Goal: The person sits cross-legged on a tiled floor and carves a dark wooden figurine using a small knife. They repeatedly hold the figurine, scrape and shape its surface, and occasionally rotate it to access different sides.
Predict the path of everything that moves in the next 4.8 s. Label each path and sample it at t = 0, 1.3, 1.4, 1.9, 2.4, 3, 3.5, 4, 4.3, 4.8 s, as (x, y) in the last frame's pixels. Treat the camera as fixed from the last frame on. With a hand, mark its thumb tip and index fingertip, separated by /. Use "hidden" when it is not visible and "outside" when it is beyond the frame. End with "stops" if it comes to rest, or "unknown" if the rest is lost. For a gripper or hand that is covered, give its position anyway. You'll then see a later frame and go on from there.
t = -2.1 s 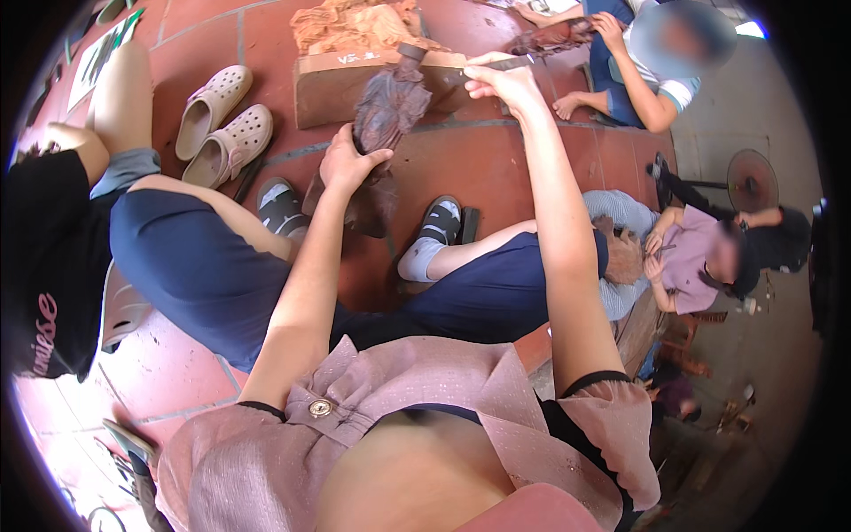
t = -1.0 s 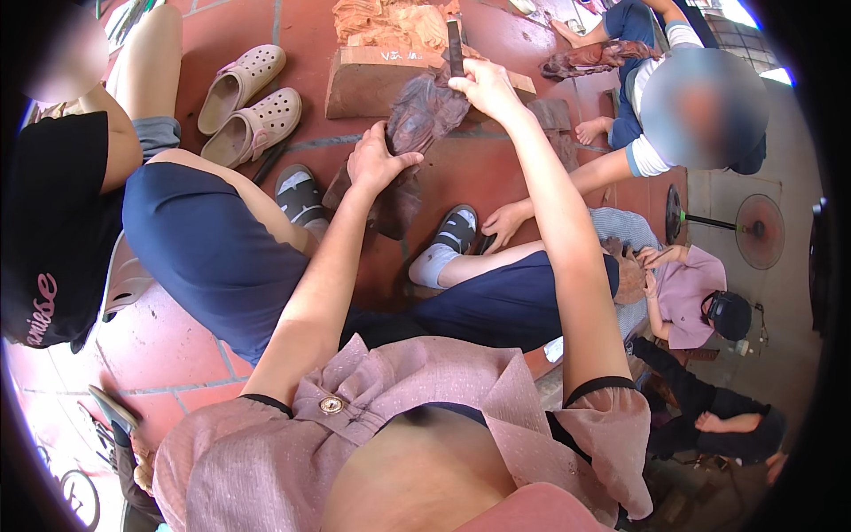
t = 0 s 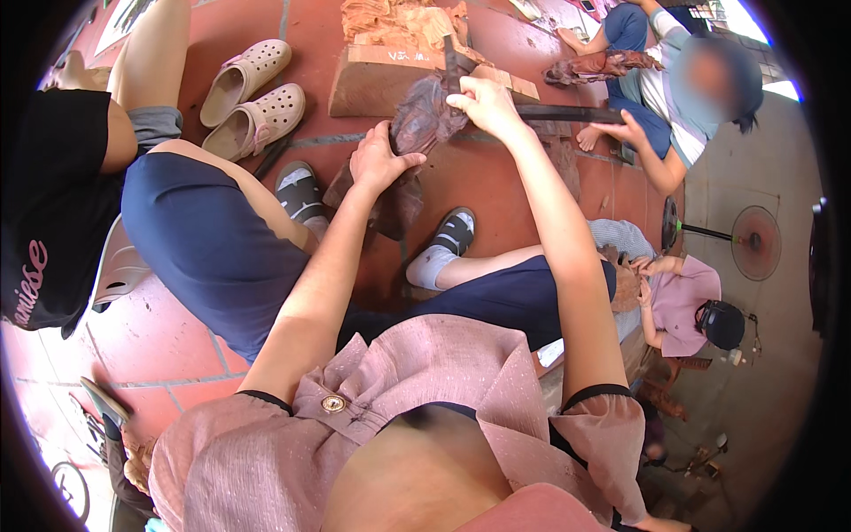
dark wooden figurine: (418, 132) (418, 128) (418, 120) (415, 122) (408, 134) (415, 122) (411, 126) (413, 119) (421, 114) (421, 114)
small flat metal carving knife: (451, 66) (514, 79) (504, 91) (490, 87) (428, 81) (459, 66) (437, 83) (454, 77) (467, 72) (463, 52)
left hand: (422, 159)/(387, 124) (419, 145)/(385, 124) (423, 129)/(388, 119) (415, 139)/(385, 125) (421, 156)/(388, 126) (420, 151)/(389, 124) (423, 153)/(390, 125) (420, 150)/(387, 119) (424, 140)/(386, 108) (401, 107)/(382, 107)
right hand: (451, 101)/(468, 99) (475, 80)/(482, 80) (471, 93)/(476, 93) (460, 84)/(462, 82) (424, 87)/(431, 89) (440, 70)/(442, 66) (423, 86)/(422, 79) (440, 78)/(441, 70) (449, 72)/(450, 67) (454, 44)/(454, 38)

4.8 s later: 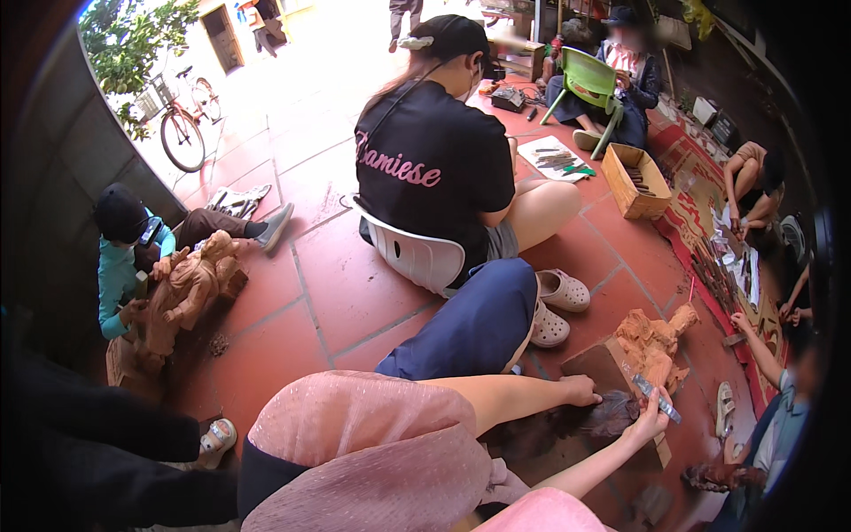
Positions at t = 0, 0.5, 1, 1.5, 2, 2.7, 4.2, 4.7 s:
dark wooden figurine: (601, 418) (582, 419) stops
small flat metal carving knife: (657, 399) (648, 392) (633, 413) (639, 415) (637, 411) (676, 426) (648, 408) (651, 410)
left hand: (598, 401)/(590, 393) (652, 315)/(656, 298) (653, 381)/(674, 370) (655, 364)/(675, 352) (660, 361)/(677, 349) (658, 330)/(672, 317) (644, 346)/(662, 341) (642, 341)/(662, 336)
right hand: (658, 389)/(661, 386) (635, 386)/(638, 378) (626, 410)/(632, 405) (629, 407)/(634, 404) (627, 406)/(631, 403) (667, 409)/(676, 408) (635, 403)/(640, 403) (639, 401)/(644, 405)

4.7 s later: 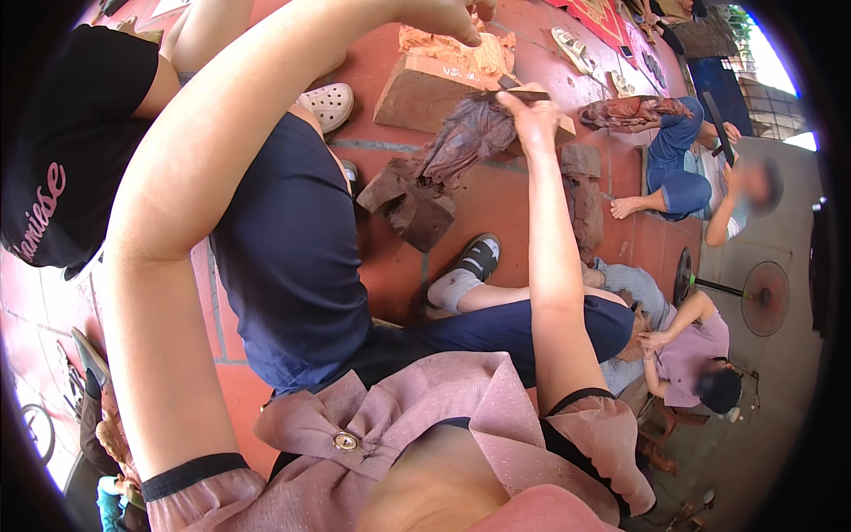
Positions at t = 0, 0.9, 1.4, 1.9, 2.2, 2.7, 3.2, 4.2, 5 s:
small flat metal carving knife: (519, 96) (496, 98) (493, 96) (489, 104) (481, 107) (457, 114) (476, 109) (505, 93) (545, 206)
left hand: (463, 39)/(483, 20) (464, 39)/(485, 19) (462, 42)/(483, 24) (467, 45)/(482, 25) (466, 44)/(479, 26) (461, 43)/(476, 24) (464, 44)/(481, 24) (464, 35)/(470, 15) (455, 157)/(469, 115)
right hand: (496, 96)/(505, 96) (489, 96)/(499, 95) (482, 101)/(491, 100) (477, 112)/(477, 105) (469, 115)/(469, 108) (448, 121)/(447, 114) (463, 116)/(461, 111) (487, 95)/(489, 93) (547, 202)/(549, 193)

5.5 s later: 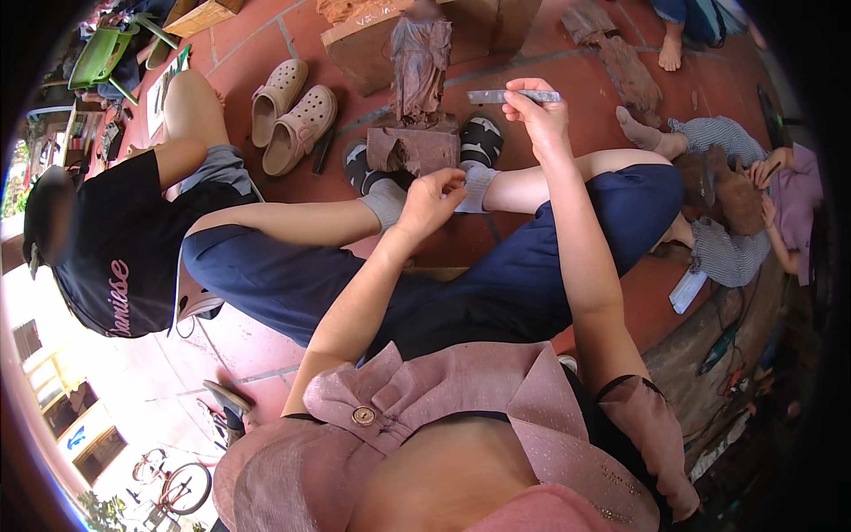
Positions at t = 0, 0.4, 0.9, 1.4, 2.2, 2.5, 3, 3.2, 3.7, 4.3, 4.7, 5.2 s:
small flat metal carving knife: (513, 97) (518, 78) (442, 5) outside outside outside (442, 6) (434, 30) outside outside outside outside
left hand: (465, 195)/(464, 179) (465, 190)/(465, 173) (457, 168)/(460, 166) (458, 168)/(461, 166) (459, 168)/(463, 165) (460, 168)/(464, 167) (459, 167)/(464, 165) (458, 166)/(463, 164) (461, 165)/(465, 163) (411, 0)/outside outside outside
right hand: (507, 92)/(509, 86) (491, 73)/(487, 65) (432, 23)/(425, 17) (440, 5)/(435, 0) (429, 16)/(424, 14) outside (438, 13)/(430, 8) (434, 40)/(425, 35) (439, 3)/outside (424, 15)/(417, 0) (423, 13)/(429, 2) outside

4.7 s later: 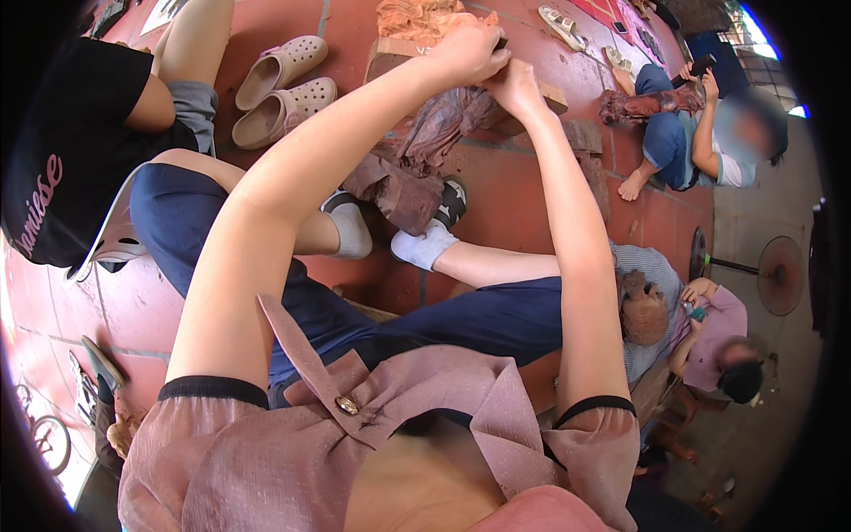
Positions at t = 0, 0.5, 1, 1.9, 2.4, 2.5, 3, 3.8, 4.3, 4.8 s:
small flat metal carving knife: (499, 47) (574, 80) (596, 40) (506, 38) (486, 65) (486, 61) (517, 66) (502, 60) (498, 66) (498, 70)
left hand: (506, 57)/(493, 46) (448, 5)/outside (630, 13)/(611, 22) (517, 32)/(516, 35) (488, 66)/(495, 65) (489, 66)/(494, 66) (503, 73)/(510, 73) stops
right hand: (476, 75)/(486, 68) (560, 76)/(564, 73) (575, 43)/(572, 48) (593, 86)/(589, 78) (574, 77)/(569, 66) (576, 75)/(571, 67) (574, 76)/(572, 65) (588, 88)/(583, 78) stops

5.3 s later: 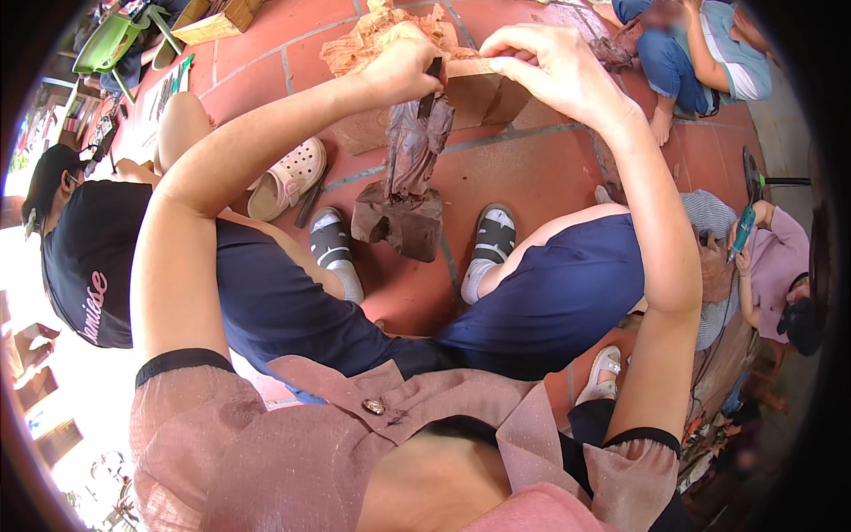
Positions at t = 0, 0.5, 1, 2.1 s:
small flat metal carving knife: (429, 86) (439, 70) (421, 70) hidden
left hand: (436, 86)/(438, 78) (439, 77)/(443, 69) (426, 76)/(434, 66) (376, 24)/(380, 21)

